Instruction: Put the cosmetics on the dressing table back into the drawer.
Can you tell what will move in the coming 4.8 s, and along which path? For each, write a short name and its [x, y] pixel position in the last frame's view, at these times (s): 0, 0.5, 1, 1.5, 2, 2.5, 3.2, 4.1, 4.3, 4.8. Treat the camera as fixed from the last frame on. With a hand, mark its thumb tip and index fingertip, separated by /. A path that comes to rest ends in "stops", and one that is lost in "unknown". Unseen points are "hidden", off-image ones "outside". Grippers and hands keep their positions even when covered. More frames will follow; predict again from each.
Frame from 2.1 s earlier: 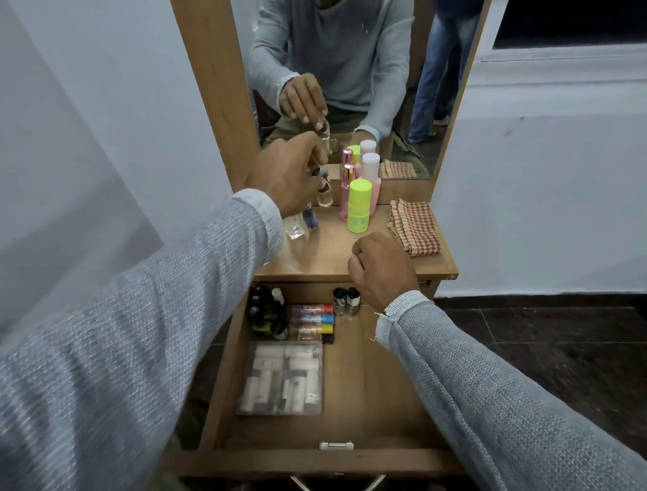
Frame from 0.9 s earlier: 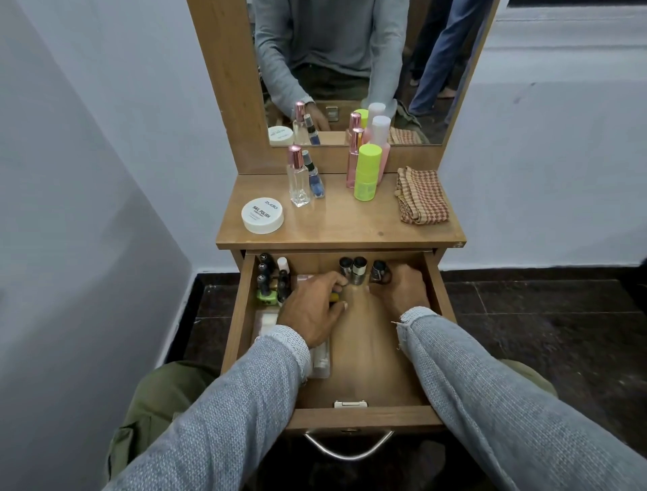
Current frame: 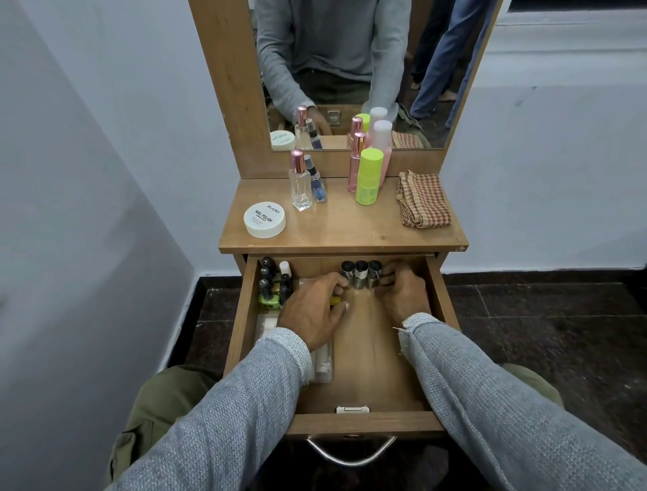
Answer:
small blue spray bottle: [316, 182] [316, 182] [316, 182] [316, 182] [315, 180] [357, 206] [391, 278] [388, 272] stops
left hand: [345, 300]/[348, 282] [348, 225]/[347, 214] [338, 233]/[338, 216] [328, 228]/[331, 217] [321, 238]/[327, 233] [323, 246]/[326, 238] [324, 270]/[328, 243] [325, 271]/[328, 244] [325, 270]/[328, 243] [331, 248]/[329, 236]
right hand: [379, 289]/[381, 278] [373, 232]/[384, 232] [360, 189]/[384, 176] [363, 194]/[379, 184] [324, 200]/[321, 174] [348, 223]/[361, 217] [386, 284]/[394, 295] [396, 283]/[393, 290] [397, 285]/[394, 290] [380, 275]/[391, 281]

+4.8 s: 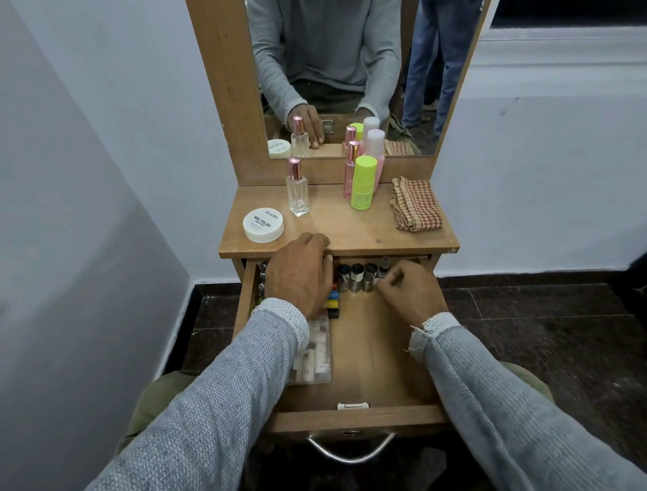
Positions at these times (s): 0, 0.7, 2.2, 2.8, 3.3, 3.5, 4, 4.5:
neon green bottle: [363, 182] [364, 179] [384, 296] [403, 284] [400, 276] stops
left hand: [328, 251]/[326, 240] [326, 244]/[325, 236] [324, 255]/[324, 238] [325, 256]/[325, 240] [325, 255]/[325, 238] [325, 255]/[325, 239] [325, 253]/[326, 238] [295, 185]/[284, 163]
right hand: [376, 278]/[386, 283] [351, 190]/[374, 185] [357, 344]/[358, 312] [376, 330]/[392, 304] [376, 327]/[390, 295] [378, 327]/[390, 294] [376, 317]/[388, 297] [363, 226]/[368, 215]

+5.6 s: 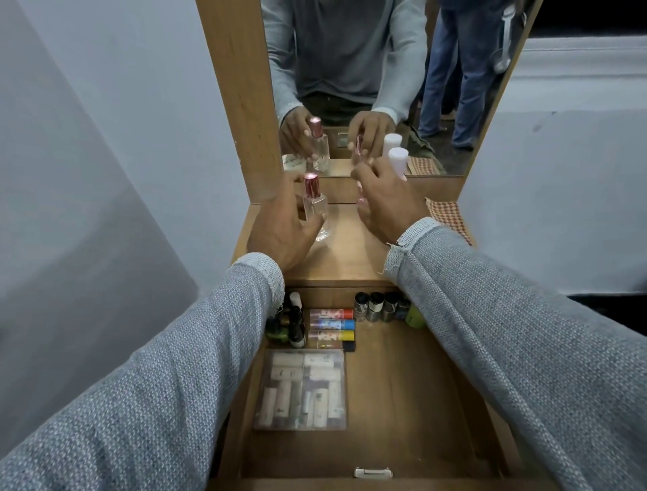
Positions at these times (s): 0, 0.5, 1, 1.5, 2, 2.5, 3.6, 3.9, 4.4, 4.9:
clear perfume bottle with pink cap: [315, 208] [333, 267] [352, 358] [373, 373] [375, 380] [373, 380] [366, 354] stops
pink glass perfume bottle: [361, 188] [381, 244] [399, 361] [400, 375] [398, 381] [396, 381] [384, 356] stops
left hand: [326, 209]/[308, 174] [340, 270]/[312, 200] [363, 358]/[362, 303] [379, 363]/[381, 324] [388, 380]/[379, 347] [374, 419]/[372, 340] [366, 383]/[365, 328] [366, 384]/[365, 327] [366, 385]/[364, 329] [361, 383]/[364, 329]
right hand: [364, 195]/[358, 176] [376, 238]/[390, 205] [386, 345]/[391, 305] [384, 354]/[389, 350] [387, 355]/[392, 353] [411, 414]/[380, 335] [396, 382]/[378, 344] [395, 382]/[376, 340] stops

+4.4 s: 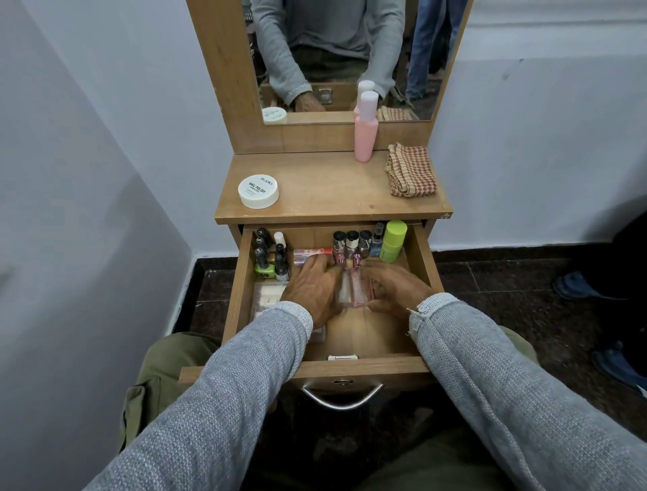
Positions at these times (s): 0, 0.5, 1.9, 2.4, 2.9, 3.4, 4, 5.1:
pink plastic bottle with white cap: [366, 130] [366, 130] [364, 124] [370, 198] [390, 288] [383, 295] [384, 294] [358, 288]
left hand: [344, 308]/[342, 262] [339, 307]/[342, 263] [322, 200]/[318, 161] [305, 210]/[317, 199] [325, 248]/[320, 204] [317, 245]/[320, 201] [316, 245]/[320, 200] [311, 228]/[316, 211]
right hand: [367, 302]/[352, 270] [367, 304]/[354, 269] [355, 139]/[373, 129] [363, 217]/[369, 204] [381, 292]/[391, 269] [382, 296]/[391, 279] [388, 317]/[380, 280] [363, 284]/[365, 262]

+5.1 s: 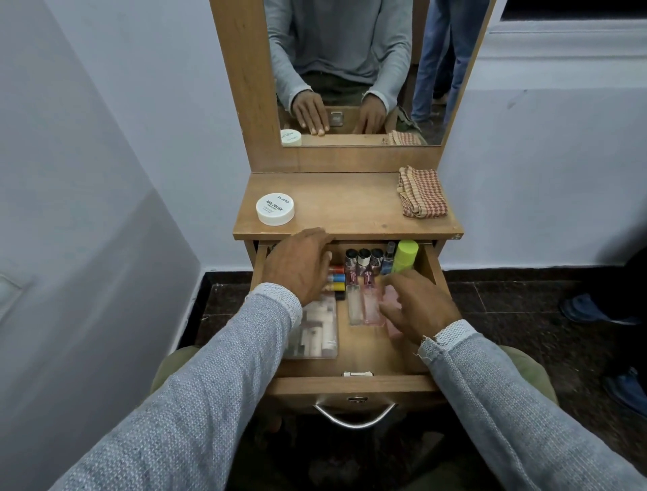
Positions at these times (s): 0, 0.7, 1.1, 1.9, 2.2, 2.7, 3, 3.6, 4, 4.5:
round white jar: [275, 209] [277, 208] [289, 219] [333, 286] [343, 302] [363, 337] [362, 345] stops
left hand: [327, 246]/[331, 229] [280, 228]/[273, 186] [303, 235]/[278, 189] [334, 307]/[330, 269] [342, 322]/[339, 283] [320, 331]/[326, 305] [318, 337]/[326, 309] stops
right hand: [376, 302]/[378, 280] [332, 243]/[336, 230] [325, 247]/[332, 218] [335, 311]/[338, 263] [337, 327]/[339, 277] [360, 362]/[354, 313] [360, 367]/[353, 319] [367, 368]/[356, 318] [371, 363]/[355, 318] [371, 364]/[354, 320]

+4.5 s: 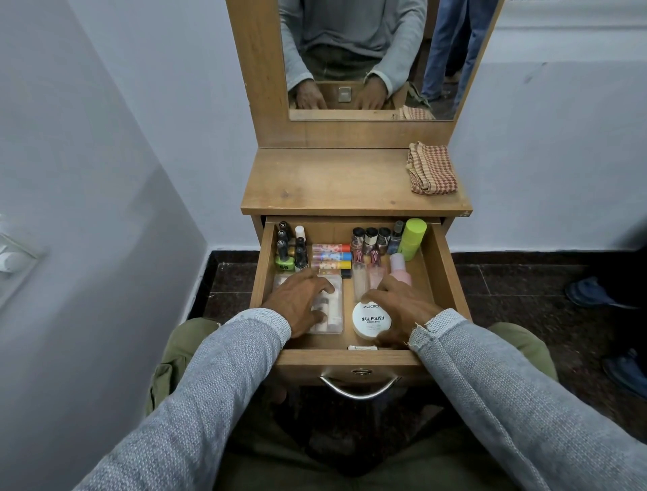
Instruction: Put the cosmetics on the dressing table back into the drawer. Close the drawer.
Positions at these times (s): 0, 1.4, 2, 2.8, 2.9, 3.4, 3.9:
round white jar: [372, 319] [382, 352] [382, 352] [382, 352] [382, 352] [382, 352] hidden
wooden drawer with metal handle: [358, 295] [358, 295] [358, 295] [359, 282] [358, 274] [355, 238] [352, 241]
left hand: [324, 313]/[333, 286] [329, 297]/[334, 285] [329, 369]/[339, 385] [328, 355]/[336, 360] [328, 342]/[333, 347] [329, 274]/[333, 280] [329, 245]/[332, 250]
right hand: [375, 336]/[359, 295] [368, 301]/[374, 321] [381, 373]/[383, 391] [380, 356]/[374, 360] [380, 341]/[372, 346] [373, 276]/[368, 280] [370, 246]/[370, 249]

